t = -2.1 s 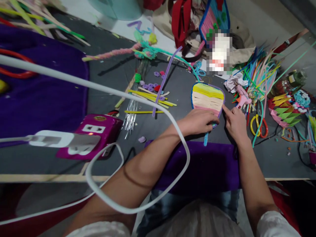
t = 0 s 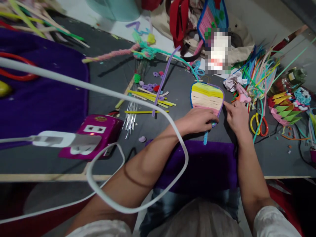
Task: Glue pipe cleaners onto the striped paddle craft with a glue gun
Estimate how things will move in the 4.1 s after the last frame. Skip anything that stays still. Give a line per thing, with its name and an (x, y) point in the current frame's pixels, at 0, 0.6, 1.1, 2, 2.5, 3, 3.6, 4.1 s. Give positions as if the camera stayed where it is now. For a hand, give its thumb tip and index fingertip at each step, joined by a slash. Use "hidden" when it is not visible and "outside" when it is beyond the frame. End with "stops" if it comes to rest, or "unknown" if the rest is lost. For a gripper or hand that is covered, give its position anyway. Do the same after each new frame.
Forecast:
striped pipe-cleaner paddle craft: (207, 101) (207, 101) (207, 101) (207, 101) (207, 101) (207, 104) (208, 102) (220, 106)
left hand: (209, 124)/(218, 123) (209, 125)/(217, 123) (207, 125)/(215, 123) (202, 126)/(202, 126) (200, 126)/(200, 127) (200, 125)/(201, 127) (190, 94)/(198, 94) (180, 83)/(183, 79)
right hand: (228, 107)/(222, 103) (228, 115)/(221, 113) (220, 128)/(211, 126) (218, 129)/(210, 128) (218, 129)/(211, 129) (203, 135)/(207, 135) (224, 126)/(223, 129) (264, 112)/(257, 116)

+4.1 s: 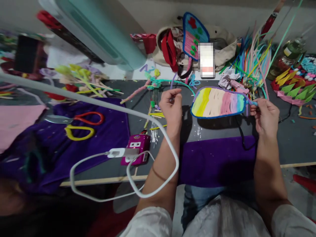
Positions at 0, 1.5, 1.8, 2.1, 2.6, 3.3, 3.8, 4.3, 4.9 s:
striped pipe-cleaner paddle craft: (219, 103) (213, 121) (196, 121) (195, 124) (193, 123) (192, 124) (191, 123) stops
left hand: (178, 95)/(180, 91) (192, 95)/(199, 106) (190, 103)/(189, 102) (201, 111)/(202, 110) (206, 113)/(211, 113) (211, 117)/(209, 113) stops
right hand: (258, 96)/(255, 102) (252, 82)/(246, 94) (221, 98)/(222, 104) (224, 107)/(224, 105) (216, 115)/(215, 115) (215, 119)/(211, 119) (215, 119)/(210, 121) (214, 123)/(209, 124) (218, 121)/(210, 124)

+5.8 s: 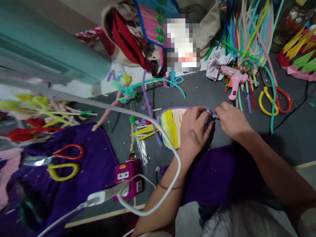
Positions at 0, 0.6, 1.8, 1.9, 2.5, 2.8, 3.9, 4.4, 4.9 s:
striped pipe-cleaner paddle craft: (183, 126) (182, 113) stops
pink glue gun: (235, 78) (235, 78) (235, 78) (235, 78) (236, 76) (237, 75) (244, 97) (241, 99) (240, 101)
left hand: (211, 120)/(211, 118) (210, 120)/(210, 122) (210, 125)/(213, 122) (211, 126)/(213, 122) (214, 128)/(214, 125) (213, 128)/(214, 124) (208, 121)/(213, 119) (205, 121)/(208, 118) (206, 121)/(209, 119)
right hand: (220, 116)/(215, 115) (219, 117)/(209, 119) (244, 88)/(245, 88) (240, 89)/(245, 91) (231, 87)/(236, 88) (236, 86)/(238, 87) (231, 108)/(239, 111) (230, 112)/(234, 114) (231, 115)/(235, 118)

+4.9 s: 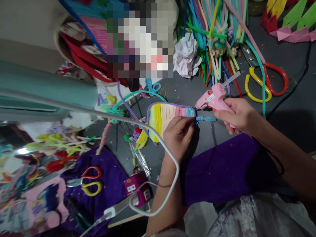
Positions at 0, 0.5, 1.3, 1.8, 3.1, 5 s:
right hand: (213, 114)/(219, 116) (213, 112)/(220, 116) (211, 113)/(219, 115) (209, 113)/(216, 114) (214, 116)/(221, 117) (219, 119)/(230, 121)

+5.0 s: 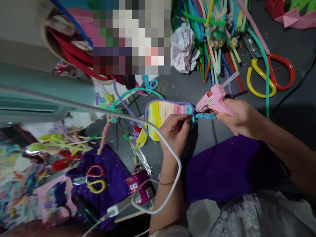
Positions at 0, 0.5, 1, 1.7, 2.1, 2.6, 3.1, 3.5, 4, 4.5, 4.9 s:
pink glue gun: (215, 99) (215, 99) (216, 98) (233, 73) (232, 68) (211, 55) (208, 56) stops
left hand: (188, 120)/(192, 118) (188, 121)/(192, 118) (189, 121)/(193, 118) (192, 119)/(196, 117) (192, 119)/(198, 116) (193, 119)/(199, 115) (192, 119)/(197, 116) (191, 120)/(196, 117) (191, 120)/(197, 117) (191, 119)/(196, 116) (191, 119)/(196, 115)
right hand: (220, 116)/(232, 119) (221, 120)/(233, 124) (220, 116)/(232, 121) (227, 90)/(237, 96) (228, 70)/(236, 78) (208, 63)/(214, 60) (194, 96)/(192, 100) (192, 99)/(192, 106) (194, 100)/(194, 107) stops

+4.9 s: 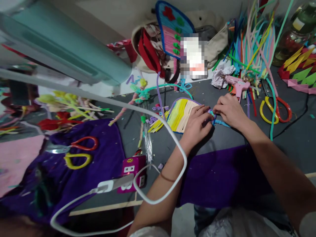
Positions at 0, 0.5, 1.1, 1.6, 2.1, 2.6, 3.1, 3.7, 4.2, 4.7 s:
right hand: (216, 109)/(214, 114) (216, 109)/(213, 113) (213, 111)/(213, 114) (214, 112)/(213, 114) (214, 115)/(214, 115) (214, 115)/(214, 114) (213, 114)/(214, 115) (214, 114)/(214, 115) (213, 114)/(214, 115) (213, 118)/(215, 115)

